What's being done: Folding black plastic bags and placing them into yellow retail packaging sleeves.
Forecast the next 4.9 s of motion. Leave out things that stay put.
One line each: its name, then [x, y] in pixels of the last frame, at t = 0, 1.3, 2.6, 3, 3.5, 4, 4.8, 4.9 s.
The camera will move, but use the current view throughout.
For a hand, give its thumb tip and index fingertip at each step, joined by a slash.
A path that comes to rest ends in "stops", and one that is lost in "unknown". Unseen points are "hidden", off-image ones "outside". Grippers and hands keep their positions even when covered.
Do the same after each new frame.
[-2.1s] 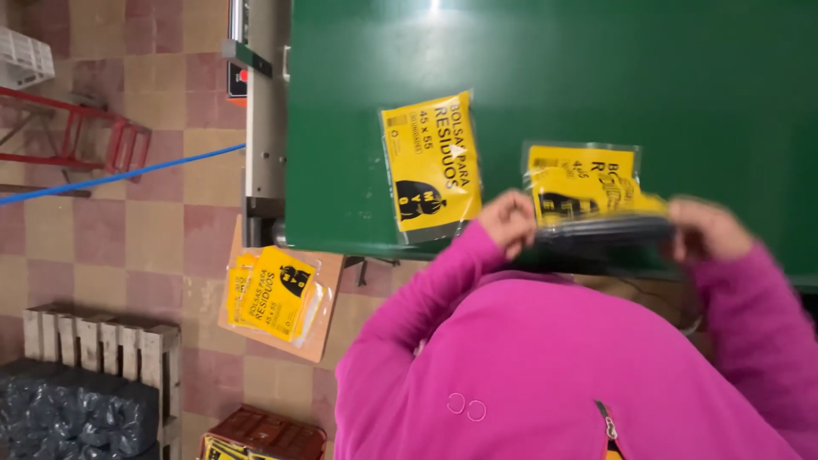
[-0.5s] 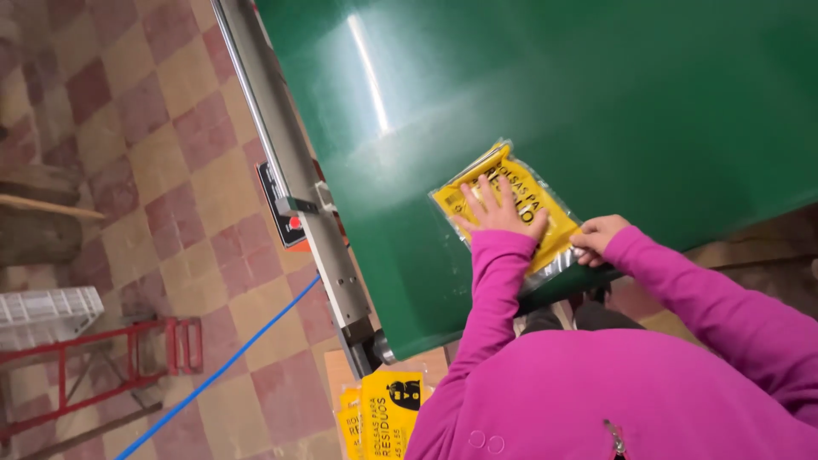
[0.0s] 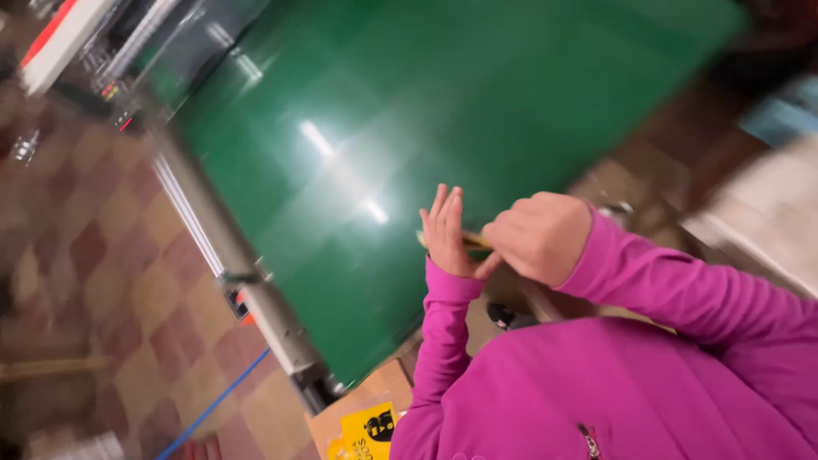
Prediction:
yellow pack of trash bags: [441, 240] outside outside outside outside outside outside outside
yellow pack of trash bags: [473, 240] outside outside outside outside outside stops
left hand: [498, 239]/[460, 198] outside outside outside outside outside [783, 277]/outside [778, 277]/[817, 244]
right hand: [495, 239]/[497, 233] outside outside outside outside outside outside outside

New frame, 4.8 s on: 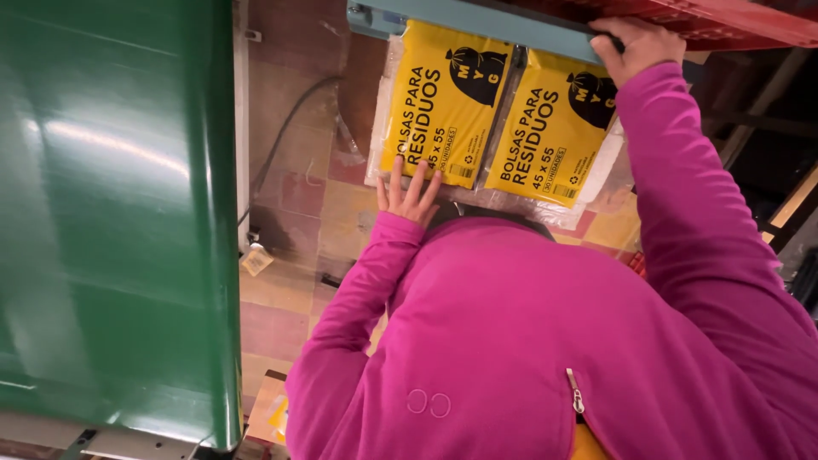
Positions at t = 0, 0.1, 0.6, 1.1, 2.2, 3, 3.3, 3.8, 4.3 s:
yellow pack of trash bags: [445, 107] [444, 108] [449, 107] [451, 108] [452, 115] outside outside hidden hidden
yellow pack of trash bags: [552, 130] [552, 130] [552, 130] [552, 130] [559, 143] outside outside hidden hidden
light blue heat sealer arm: [511, 26] [510, 25] [513, 25] [519, 20] [574, 45] stops
left hand: [436, 205]/[438, 172] [433, 206]/[437, 174] [427, 204]/[435, 177] [436, 185]/[420, 150] [440, 124]/[431, 99] [381, 207]/[376, 167] [335, 267]/[331, 249] [261, 282]/[217, 286] [219, 272]/[196, 260]
right hand: [597, 38]/[599, 26] [597, 37]/[599, 26] [600, 39]/[601, 29] [602, 33]/[607, 26] [577, 150]/[586, 136] outside outside outside [262, 131]/[289, 129]

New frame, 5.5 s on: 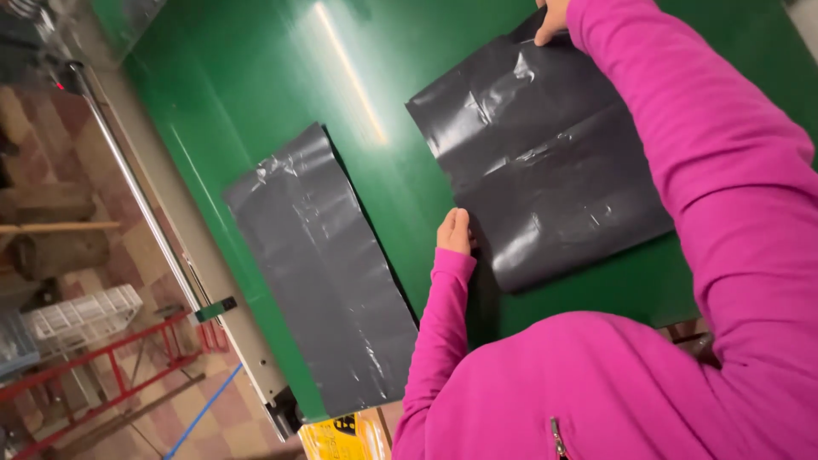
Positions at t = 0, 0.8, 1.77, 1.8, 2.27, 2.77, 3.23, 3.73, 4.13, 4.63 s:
stack of black plastic bags: [547, 160] [575, 246] [620, 231] [623, 233] [585, 226] stops
stack of black plastic bags: [326, 268] [326, 268] [326, 268] [326, 268] [342, 311] [345, 300] [371, 262] [384, 238] [384, 274] [365, 305]
left hand: [464, 212]/[470, 211] [487, 250]/[470, 238] [557, 220]/[540, 214] [555, 221]/[536, 215] [411, 410]/[368, 371] [369, 416]/[348, 401] [322, 326]/[317, 320] [312, 291]/[315, 288] [317, 289]/[319, 294] [286, 315]/[284, 310]
right hand: [535, 42]/[537, 6] [668, 254]/[651, 242] [672, 242]/[655, 237] [671, 243]/[654, 238] [475, 375]/[475, 347] [429, 351]/[445, 359] [447, 261]/[468, 278] unknown

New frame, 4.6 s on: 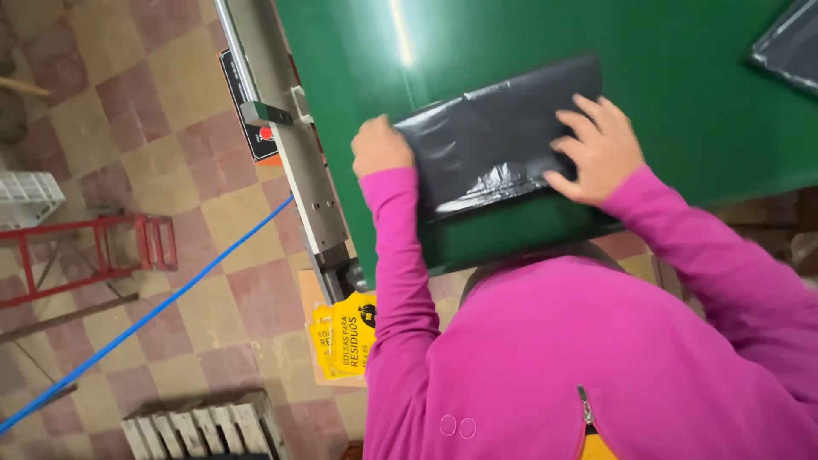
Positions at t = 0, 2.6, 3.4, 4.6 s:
stack of black plastic bags: [498, 138] [580, 180] [670, 197] [562, 242]
yellow printed packaging sleeve: [350, 335] [367, 349] [499, 125] [476, 143]
left hand: [403, 129]/[397, 126] [376, 319]/[380, 321] [549, 150]/[544, 149] [561, 152]/[560, 143]
right hand: [549, 163]/[548, 137] [550, 196]/[551, 172] [713, 192]/[694, 169] [570, 212]/[573, 183]

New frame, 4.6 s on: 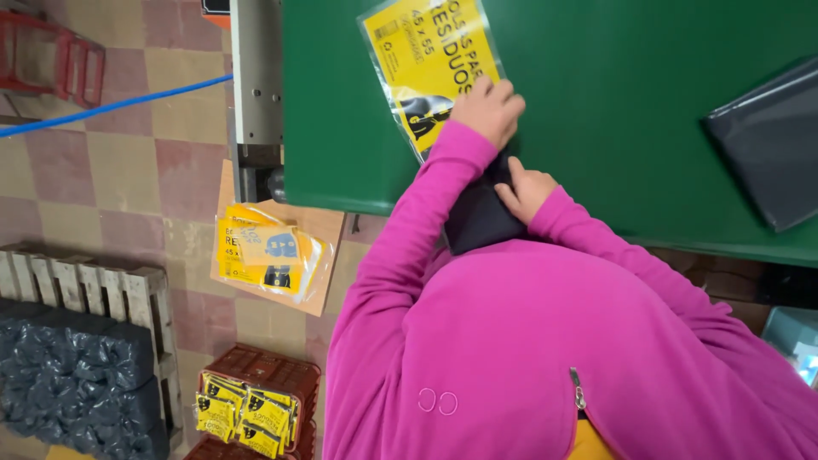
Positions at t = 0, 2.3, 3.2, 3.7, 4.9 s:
stack of black plastic bags: [773, 141] hidden [810, 125] [814, 183] [677, 174]
yellow printed packaging sleeve: [432, 70] [439, 85] [462, 95] stops
yellow printed packaging sleeve: [268, 257] [282, 227] [631, 63] [640, 59] [657, 35]
left hand: [510, 121]/[513, 111] [251, 281]/[245, 298] [667, 157]/[675, 137] [664, 146]/[670, 125] [616, 117]/[597, 107]
right hand: [499, 185]/[513, 160] [525, 118]/[527, 119] outside outside [731, 128]/[729, 125]

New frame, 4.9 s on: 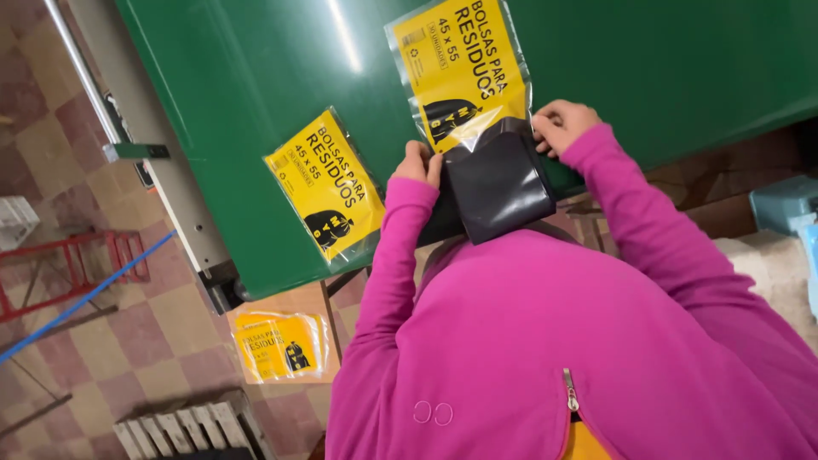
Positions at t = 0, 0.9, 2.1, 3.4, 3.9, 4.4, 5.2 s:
stack of black plastic bags: [498, 181] [382, 166] hidden hidden hidden hidden hidden
yellow printed packaging sleeve: [325, 187] [325, 187] [315, 201] [663, 353] [700, 306] [716, 299] [719, 295]
yellow printed packaging sleeve: [460, 70] [375, 150] [316, 192] [689, 375] [722, 395] [750, 391] [753, 390]
left hand: [443, 155]/[425, 154] [309, 210]/[301, 208] [334, 215]/[303, 179] [704, 340]/[703, 337] [758, 279]/[753, 273] [795, 264]/[776, 255] [795, 259]/[779, 249]
right hand: [536, 120]/[539, 115] [443, 105]/[456, 124] [380, 224]/[385, 227] [730, 409]/[734, 405] [782, 423]/[789, 423] outside outside

